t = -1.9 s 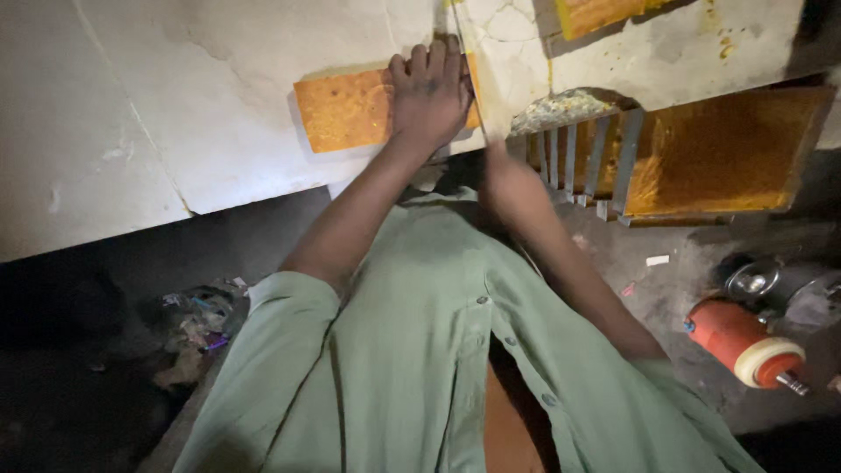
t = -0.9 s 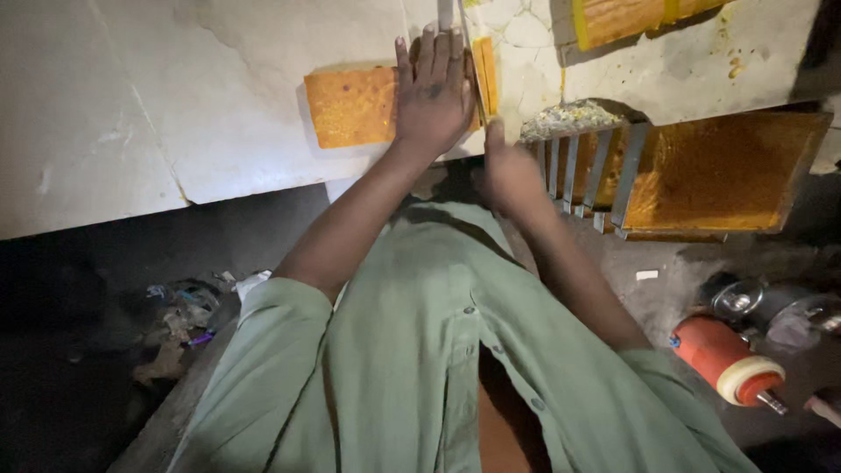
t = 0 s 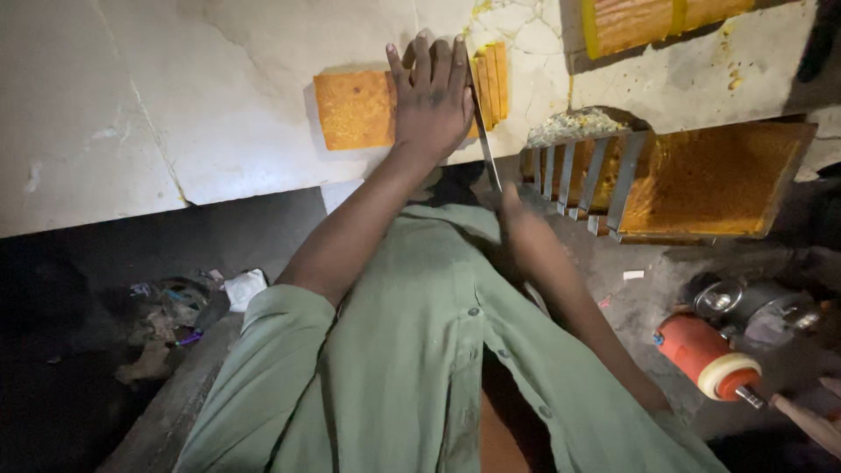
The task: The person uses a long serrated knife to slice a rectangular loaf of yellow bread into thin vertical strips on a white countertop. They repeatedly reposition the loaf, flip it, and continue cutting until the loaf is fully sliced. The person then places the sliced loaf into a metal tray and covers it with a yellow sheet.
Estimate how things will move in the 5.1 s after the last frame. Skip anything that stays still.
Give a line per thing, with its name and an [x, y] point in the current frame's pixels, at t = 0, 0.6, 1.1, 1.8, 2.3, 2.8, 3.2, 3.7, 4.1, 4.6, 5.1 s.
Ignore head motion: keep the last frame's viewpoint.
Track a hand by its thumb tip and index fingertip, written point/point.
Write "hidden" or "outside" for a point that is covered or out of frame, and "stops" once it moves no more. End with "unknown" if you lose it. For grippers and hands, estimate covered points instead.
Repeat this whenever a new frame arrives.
long serrated knife: [484, 131] [479, 132] [459, 67] [469, 139] [447, 80] [431, 35] [437, 77] [440, 110] [432, 110] [412, 51] [405, 33]
left hand: [465, 95]/[453, 40] [458, 94]/[446, 39] [453, 90]/[441, 35] [446, 94]/[433, 44] [440, 93]/[426, 40] [436, 88]/[418, 39] [433, 92]/[414, 39] [427, 94]/[411, 43] [420, 95]/[402, 43] [416, 90]/[397, 37] [408, 92]/[391, 39]
right hand: [484, 225]/[502, 187] [483, 227]/[499, 180] [469, 179]/[484, 138] [465, 232]/[481, 180] [461, 204]/[477, 152] [443, 161]/[456, 113] [447, 187]/[464, 137] [451, 222]/[466, 173] [434, 208]/[454, 171] [420, 181]/[442, 126] [419, 158]/[434, 114]

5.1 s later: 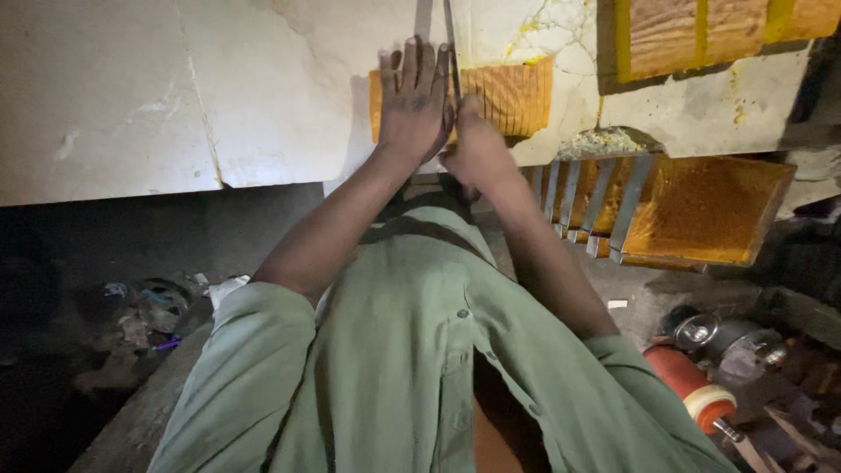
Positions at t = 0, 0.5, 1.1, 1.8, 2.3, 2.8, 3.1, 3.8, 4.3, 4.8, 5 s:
long serrated knife: [452, 45] [453, 60] [443, 50] [436, 68] [427, 40] [430, 89] [421, 90] [430, 149] [414, 99] [400, 49] [419, 143]
left hand: [450, 98]/[440, 47] [444, 97]/[435, 46] [440, 99]/[427, 46] [435, 101]/[421, 49] [422, 91]/[412, 40] [421, 100]/[412, 49] [418, 100]/[409, 51] [411, 105]/[401, 56] [406, 101]/[395, 50] [396, 101]/[389, 49] [398, 104]/[388, 53]
right hand: [451, 162]/[469, 122] [446, 173]/[466, 122] [442, 168]/[457, 120] [445, 190]/[458, 141] [422, 157]/[434, 111] [438, 192]/[450, 153] [415, 208]/[440, 143] [424, 239]/[442, 191] [425, 188]/[429, 166] [403, 167]/[423, 124] [410, 241]/[424, 208]

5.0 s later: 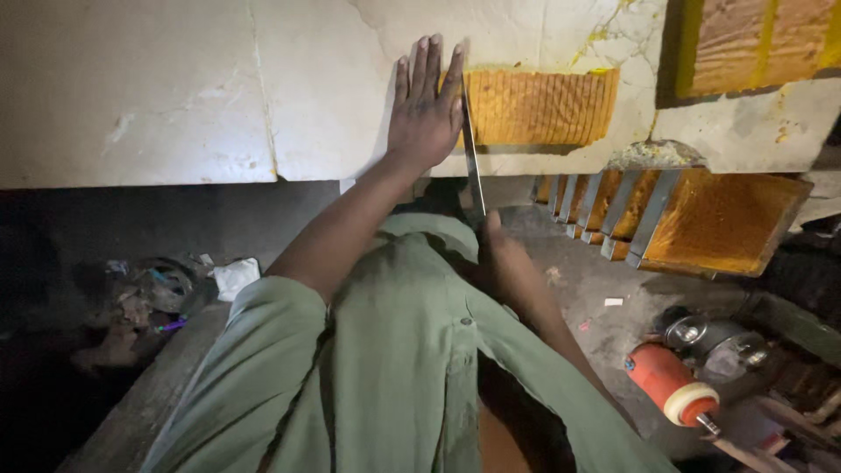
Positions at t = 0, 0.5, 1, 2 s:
long serrated knife: [472, 142] [460, 108] [460, 58] [485, 82]
left hand: [456, 101]/[455, 49] [450, 100]/[448, 48] [438, 96]/[427, 46] [424, 98]/[402, 58]
right hand: [455, 239]/[471, 207] [445, 219]/[474, 177] [445, 172]/[469, 133] [462, 188]/[485, 159]

